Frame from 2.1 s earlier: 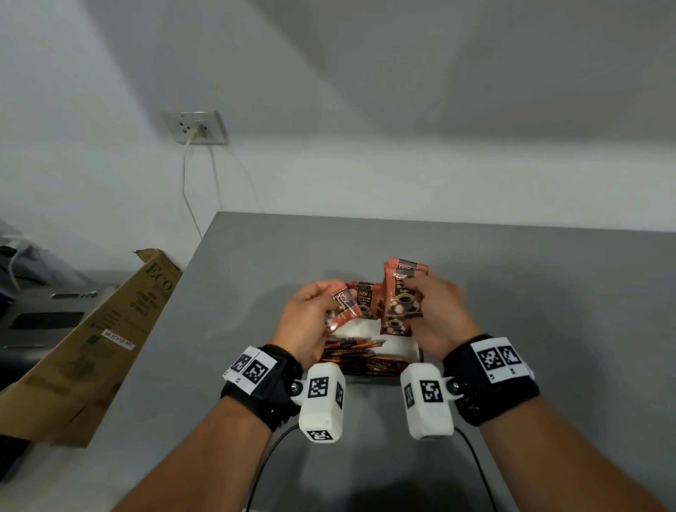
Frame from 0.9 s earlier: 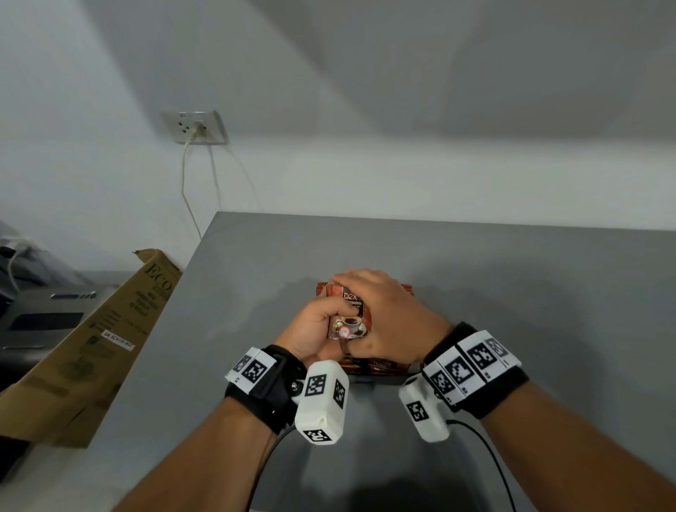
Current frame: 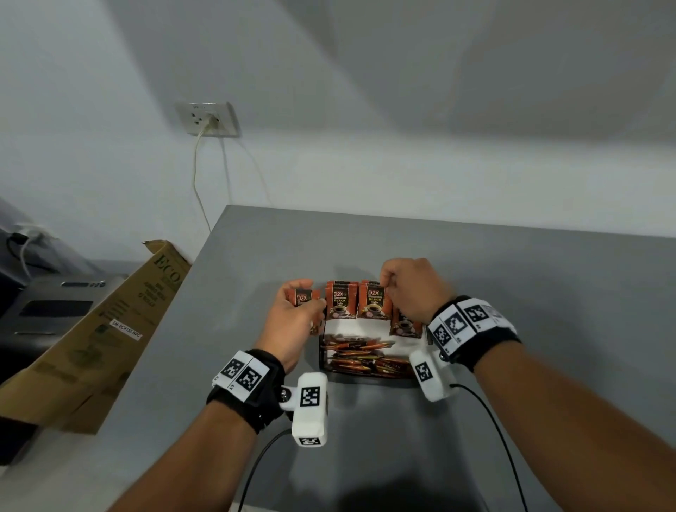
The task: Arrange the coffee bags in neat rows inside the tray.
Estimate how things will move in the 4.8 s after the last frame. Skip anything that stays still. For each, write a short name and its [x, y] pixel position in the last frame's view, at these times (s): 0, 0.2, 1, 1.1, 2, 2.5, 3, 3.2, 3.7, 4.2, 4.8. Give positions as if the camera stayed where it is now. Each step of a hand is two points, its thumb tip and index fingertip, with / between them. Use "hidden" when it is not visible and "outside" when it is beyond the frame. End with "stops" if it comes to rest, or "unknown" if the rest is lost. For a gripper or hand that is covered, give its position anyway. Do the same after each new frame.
bunch of orange coffee bags: [304, 299] [302, 301] [336, 293] [321, 291] [335, 304] [291, 306] [288, 310] [293, 311] [288, 300] [289, 306] hidden
orange coffee bag: hidden hidden [351, 294] [368, 292] [372, 320] [372, 320] [372, 320] [372, 320] [372, 320] hidden hidden
left hand: [321, 301]/[312, 282] [318, 304]/[311, 288] [362, 310]/[349, 281] [346, 297]/[335, 279] [349, 322]/[343, 296] [315, 308]/[307, 296] [303, 321]/[306, 302] [304, 324]/[309, 302] [315, 303]/[304, 289] [303, 313]/[305, 302] [311, 310]/[306, 293]
right hand: [399, 283]/[384, 291] [396, 292]/[379, 299] [365, 290]/[357, 285] [381, 279]/[372, 281] [365, 294]/[360, 292] [360, 296]/[345, 297] [359, 293]/[349, 294] [355, 293]/[351, 290] [351, 285]/[342, 286] [356, 297]/[351, 299] [351, 295]/[345, 294]

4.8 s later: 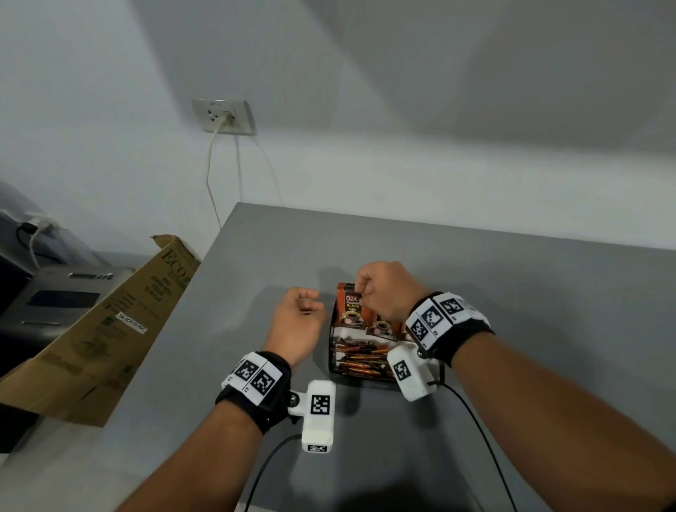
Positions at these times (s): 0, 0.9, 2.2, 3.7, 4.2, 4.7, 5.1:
bunch of orange coffee bags: hidden [349, 338] [362, 292] [374, 304] [371, 310] [400, 306] [401, 307]
left hand: [322, 311]/[319, 294] [347, 344]/[333, 326] [370, 303]/[364, 295] [371, 300]/[374, 288] [377, 307]/[362, 285] [341, 285]/[367, 282] [347, 283]/[367, 284]
right hand: [363, 298]/[357, 296] [362, 350]/[358, 339] [369, 301]/[364, 299] [391, 314]/[396, 282] [375, 302]/[369, 297] [400, 297]/[397, 286] [400, 295]/[396, 287]

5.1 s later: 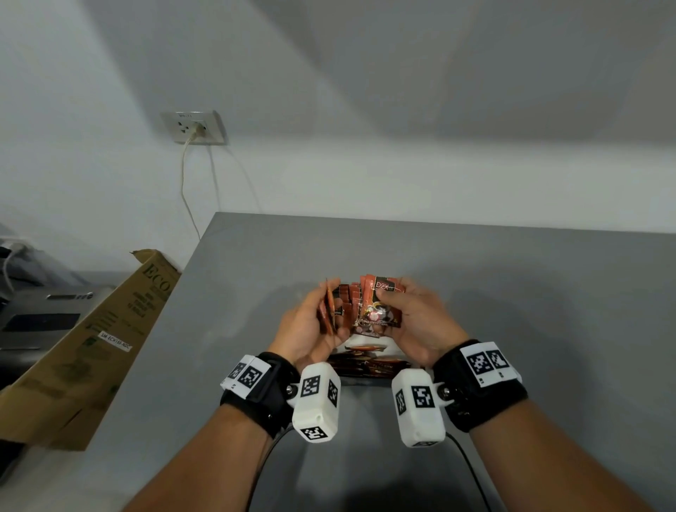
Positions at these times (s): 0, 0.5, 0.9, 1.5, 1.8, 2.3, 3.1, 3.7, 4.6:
bunch of orange coffee bags: [377, 303] [366, 306] [387, 305] [355, 304] [349, 312] [345, 338] [310, 299] [319, 310] [301, 309]
left hand: [324, 283]/[343, 284] [345, 303]/[346, 290] [341, 322]/[329, 297] [336, 309]/[358, 295] [360, 318]/[369, 299] [356, 324]/[363, 312] [333, 305]/[325, 283] [335, 332]/[334, 300] [321, 312]/[312, 295]
right hand: [375, 292]/[371, 284] [364, 300]/[364, 289] [388, 305]/[376, 288] [362, 302]/[363, 273] [338, 342]/[341, 276] [335, 361]/[320, 301] [411, 295]/[403, 292] [410, 309]/[398, 311] [382, 309]/[366, 310]

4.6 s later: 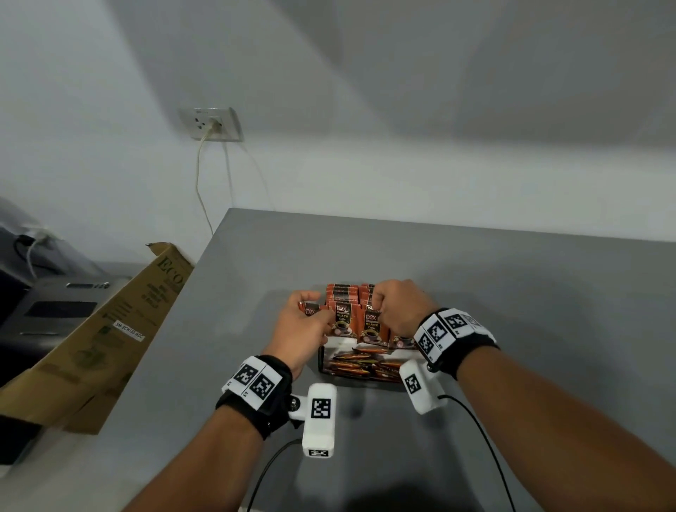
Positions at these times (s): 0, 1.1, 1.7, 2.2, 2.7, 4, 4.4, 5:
bunch of orange coffee bags: [309, 308] [287, 312] [318, 315] hidden hidden hidden hidden hidden
left hand: [329, 312]/[321, 295] [300, 322]/[303, 305] [325, 327]/[319, 308] [314, 325]/[309, 307] [339, 355]/[328, 327] [362, 331]/[344, 310] [368, 305]/[371, 304] [372, 319]/[368, 288]
right hand: [392, 311]/[375, 312] [360, 311]/[348, 311] [341, 308]/[335, 305] [353, 319]/[342, 319] [362, 337]/[363, 333] [372, 314]/[366, 314] [350, 352]/[359, 268] [366, 316]/[362, 283]

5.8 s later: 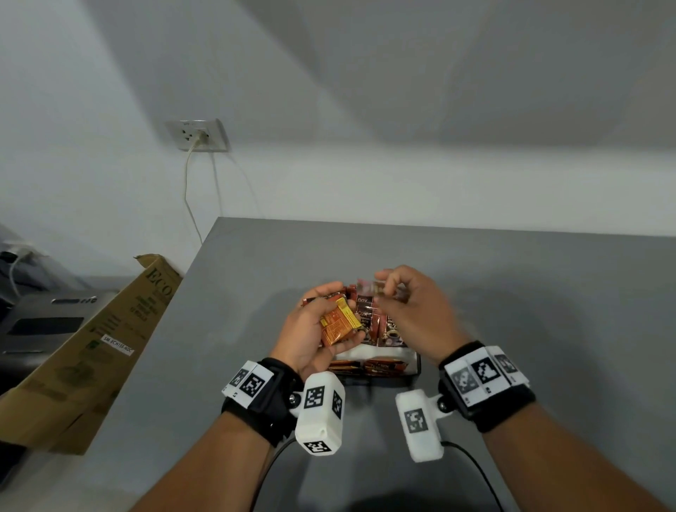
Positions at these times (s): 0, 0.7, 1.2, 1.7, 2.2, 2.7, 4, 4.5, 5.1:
bunch of orange coffee bags: [339, 320] [338, 308] [317, 297] [339, 306] [333, 324] [330, 309] [325, 312] [341, 318] [328, 296]
left hand: [339, 302]/[345, 287] [353, 307]/[344, 281] [342, 306]/[336, 285] [340, 302]/[344, 288] [341, 303]/[333, 294] [329, 302]/[338, 281] [321, 277]/[340, 286] [349, 317]/[357, 291] [360, 304]/[340, 268]
right hand: [376, 300]/[384, 299] [367, 305]/[359, 299] [366, 324]/[357, 324] [379, 291]/[369, 283] [366, 318]/[362, 316] [373, 297]/[373, 285] [373, 306]/[361, 292] [337, 350]/[322, 285] [374, 290]/[368, 287]

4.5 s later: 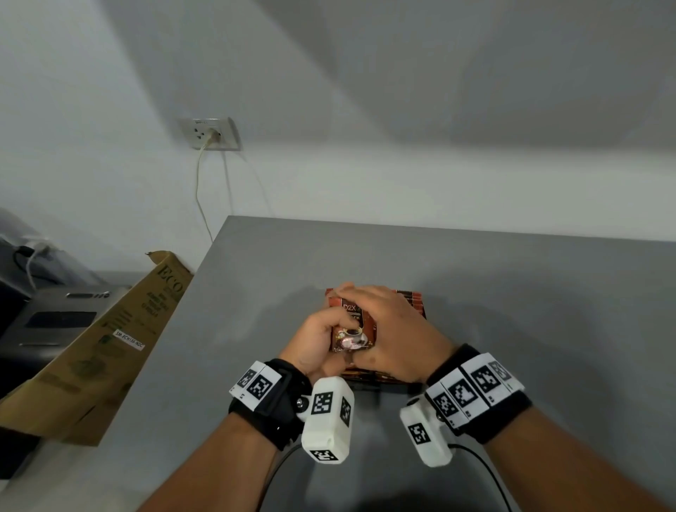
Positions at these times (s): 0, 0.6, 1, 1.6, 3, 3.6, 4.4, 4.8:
bunch of orange coffee bags: [352, 324] [339, 300] [324, 307] [351, 326] [338, 311] [338, 318] [361, 326] [379, 356]
orange coffee bag: hidden [371, 303] [404, 334] [406, 335] hidden hidden hidden hidden
orange coffee bag: hidden hidden hidden hidden [386, 300] [403, 354] [404, 365] [407, 384]
left hand: [361, 324]/[368, 296] [371, 309]/[351, 272] [345, 310]/[336, 290] [362, 336]/[353, 300] [361, 323]/[357, 300] [349, 337]/[359, 316] [367, 341]/[378, 322] [375, 381]/[391, 354]
right hand: [347, 356]/[333, 289] [386, 296]/[380, 292] [422, 330]/[413, 329] [396, 312]/[397, 302] [399, 300]/[399, 300] [405, 322]/[410, 338] [408, 334]/[411, 345] [412, 362]/[415, 373]

